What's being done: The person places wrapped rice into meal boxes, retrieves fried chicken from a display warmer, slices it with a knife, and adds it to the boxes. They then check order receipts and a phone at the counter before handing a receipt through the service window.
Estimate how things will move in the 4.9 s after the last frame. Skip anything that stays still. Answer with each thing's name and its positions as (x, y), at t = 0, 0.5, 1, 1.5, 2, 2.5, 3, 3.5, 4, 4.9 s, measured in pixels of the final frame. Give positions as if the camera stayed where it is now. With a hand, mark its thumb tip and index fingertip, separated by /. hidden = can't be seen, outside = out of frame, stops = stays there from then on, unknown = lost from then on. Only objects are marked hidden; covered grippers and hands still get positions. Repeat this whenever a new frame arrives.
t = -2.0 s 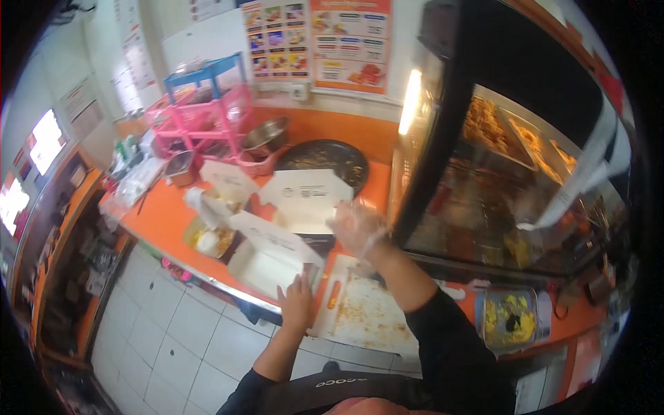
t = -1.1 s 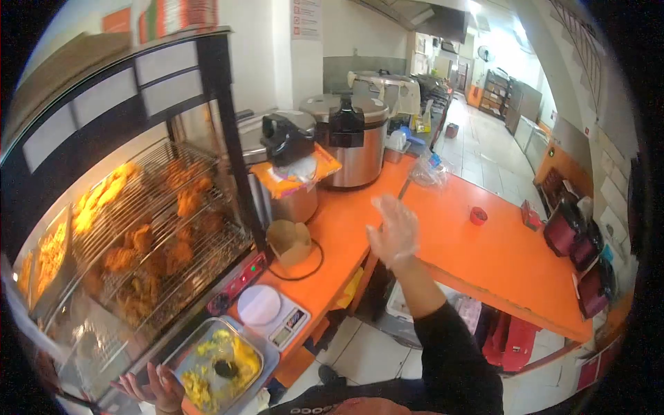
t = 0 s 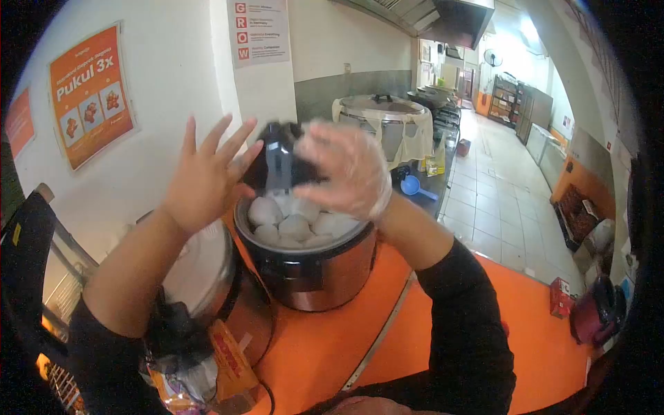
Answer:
rice cooker lid: (290, 156) (281, 125) (271, 133) (264, 136) (264, 140) (284, 141) (252, 297) hidden hidden hidden
wrapped rice ball: hidden (344, 207) (350, 208) (302, 205) (302, 228) (297, 225) (329, 366) hidden hidden hidden
wrapped rice ball: hidden hidden hidden hidden hidden (323, 223) (280, 344) hidden hidden hidden
left hand: (244, 190)/(258, 143) (231, 97)/(251, 77) (231, 97)/(246, 82) (233, 106)/(247, 85) (231, 109)/(245, 93) (234, 126)/(245, 105) (264, 402)/(235, 327) unknown
right hand: (308, 184)/(304, 147) (303, 196)/(300, 191) (356, 209)/(349, 198) (302, 218)/(293, 203) (307, 232)/(298, 223) (307, 236)/(279, 222) (317, 334)/(263, 327) unknown

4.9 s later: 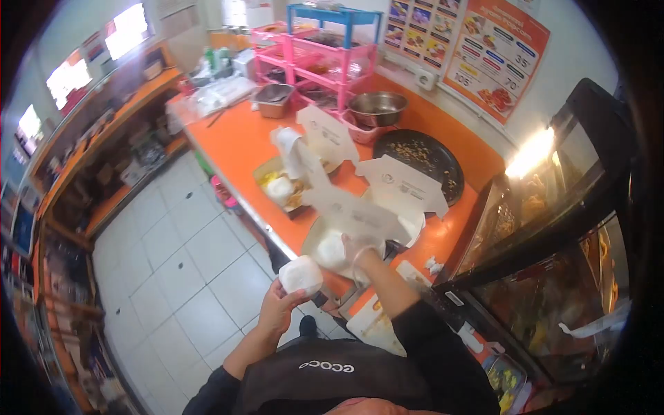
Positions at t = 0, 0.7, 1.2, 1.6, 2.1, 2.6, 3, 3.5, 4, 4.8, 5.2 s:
wrapped rice ball: (332, 250) (344, 258) (339, 253) stops
wrapped rice ball: (301, 276) (380, 216) (387, 221) (387, 221) (387, 221) (387, 221) (387, 221) (387, 221) (387, 221) hidden hidden
white-handled knife: (454, 323) (454, 323) (454, 323) (454, 323) (454, 323) (454, 323) (444, 311) (425, 337) (425, 336) (423, 347) (428, 355)
fried chicken fillet: hidden hidden hidden hidden hidden (516, 392) (421, 351) stops
white paper meal box: (342, 239) (350, 253) stops
left hand: (303, 292)/(295, 272) (344, 290)/(351, 255) (353, 288)/(363, 264) (443, 353)/(460, 345) (460, 392)/(470, 387) (415, 366)/(423, 360) (391, 357)/(404, 336) (389, 335)/(407, 315) (384, 316)/(406, 301) (375, 321)/(398, 304) (373, 328)/(397, 309)
right hand: (338, 233)/(340, 225) (385, 210)/(386, 214) (547, 340)/(550, 339) unknown

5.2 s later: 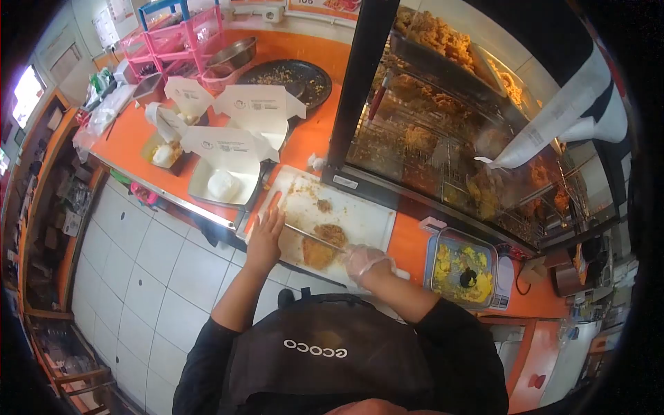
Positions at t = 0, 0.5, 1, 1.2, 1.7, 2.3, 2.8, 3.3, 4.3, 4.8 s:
white-handled knife: (327, 243) (324, 240) (315, 250) (317, 245) (312, 252) (353, 213) stops
fried chicken fillet: (324, 246) (324, 246) (324, 246) (324, 246) (324, 246) (313, 237) (315, 238) (315, 238) (316, 233) (306, 237)
left hand: (272, 239)/(282, 210) (267, 239)/(277, 211) (263, 248)/(270, 220) (258, 246)/(266, 216) (266, 252)/(267, 221) (311, 272)/(308, 260) (310, 269)/(305, 258) (312, 269)/(309, 260) (270, 284)/(251, 271) (263, 285)/(244, 272)
right hand: (352, 258)/(354, 260) (347, 252)/(351, 255) (338, 259)/(339, 259) (339, 258)/(343, 259) (326, 262)/(336, 262) (317, 242)/(322, 221) (324, 236)/(326, 223) (321, 237)/(326, 224) (312, 245)/(318, 244) (310, 254)/(315, 208)

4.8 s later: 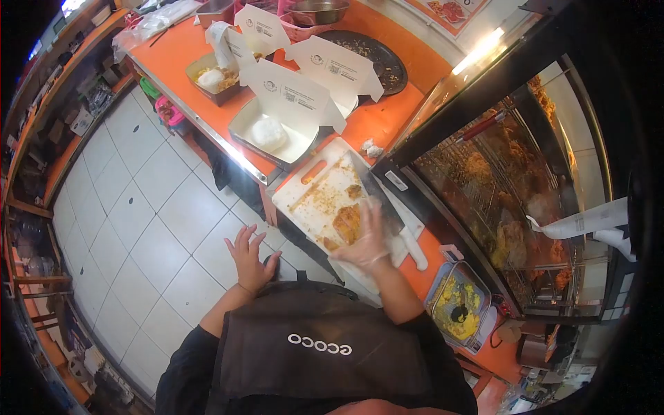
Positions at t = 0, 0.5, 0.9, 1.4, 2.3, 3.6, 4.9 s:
fried chicken fillet: (349, 223) (355, 224) (373, 227) (447, 275) (517, 222) hidden hidden
fried chicken fillet: hidden hidden hidden hidden hidden (583, 231) (360, 239)
left hand: (278, 254)/(264, 235) (280, 252)/(270, 234) (281, 252)/(273, 235) (303, 249)/(286, 226) (283, 265)/(262, 253) (290, 223)/(319, 219) (345, 254)/(342, 224)
right hand: (342, 240)/(369, 198) (338, 235)/(374, 206) (352, 238)/(399, 212) (461, 289)/(454, 262) (518, 252)/(518, 252) (591, 230)/(586, 227) (390, 250)/(400, 238)

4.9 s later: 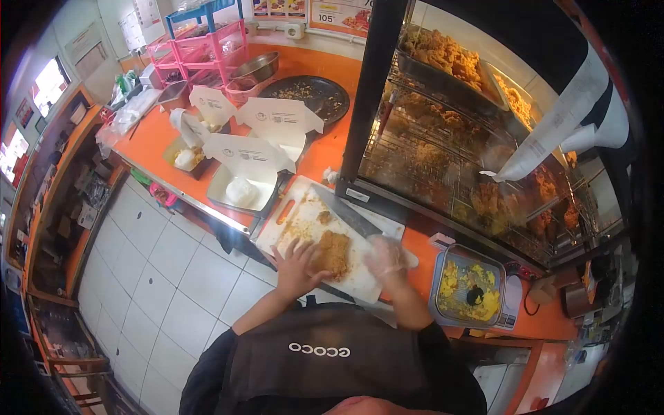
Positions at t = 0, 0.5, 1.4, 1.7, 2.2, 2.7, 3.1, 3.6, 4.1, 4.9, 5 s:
white-handled knife: (358, 222) (354, 222) (339, 235) (340, 244) (340, 243) (335, 251) (333, 259) (333, 256) (333, 261) (327, 265) (326, 264)
left hand: (326, 273)/(315, 248) (304, 229)/(296, 207) (315, 196)/(300, 174) (308, 202)/(290, 183) (304, 202)/(285, 183) (305, 208)/(286, 187) (302, 217)/(282, 196) unknown
right hand: (367, 257)/(375, 244) (383, 253)/(383, 245) (357, 243)/(369, 246) (356, 250)/(368, 253) (359, 249)/(368, 253) (354, 260)/(363, 265) (351, 266)/(362, 271) (354, 268)/(365, 274) (350, 272)/(360, 275) (349, 276)/(356, 279) (346, 277)/(354, 279)

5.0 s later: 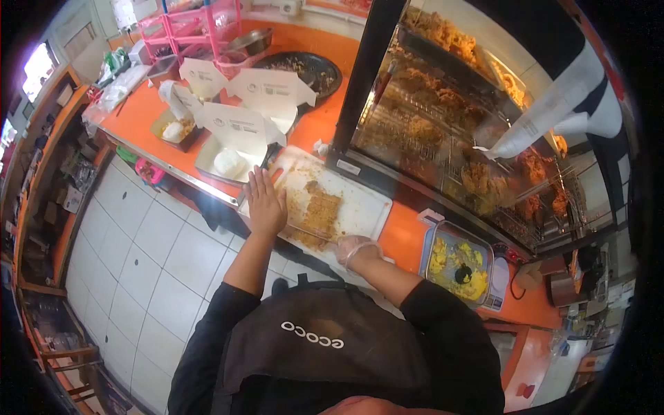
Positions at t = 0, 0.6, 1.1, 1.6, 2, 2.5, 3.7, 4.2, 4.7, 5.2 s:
white-handled knife: (315, 236) (351, 191) (364, 197) (364, 197) (364, 197) (364, 197) (364, 197) (364, 197) (364, 197) (350, 188)
fried chicken fillet: (319, 218) (319, 218) (310, 212) (313, 190) (247, 144) (237, 163) (245, 163) stops
fried chicken fillet: hidden hidden hidden hidden hidden hidden hidden (559, 153) (523, 243) (329, 223)
left hand: (281, 192)/(260, 172) (220, 280)/(201, 274) (203, 326)/(193, 332) (202, 342)/(195, 348) (191, 347)/(186, 354) (185, 344)/(179, 352) (276, 232)/(290, 233) (239, 256)/(258, 249) (227, 218)/(229, 204) (318, 253)/(317, 234)
right hand: (336, 249)/(343, 252) (346, 205)/(368, 185) (313, 231)/(311, 189) (305, 198)/(305, 178) (237, 146)/(241, 133) (233, 161)/(238, 143) (557, 136)/(562, 125) (570, 134)/(576, 130) (530, 250)/(537, 245) (377, 210)/(373, 192)

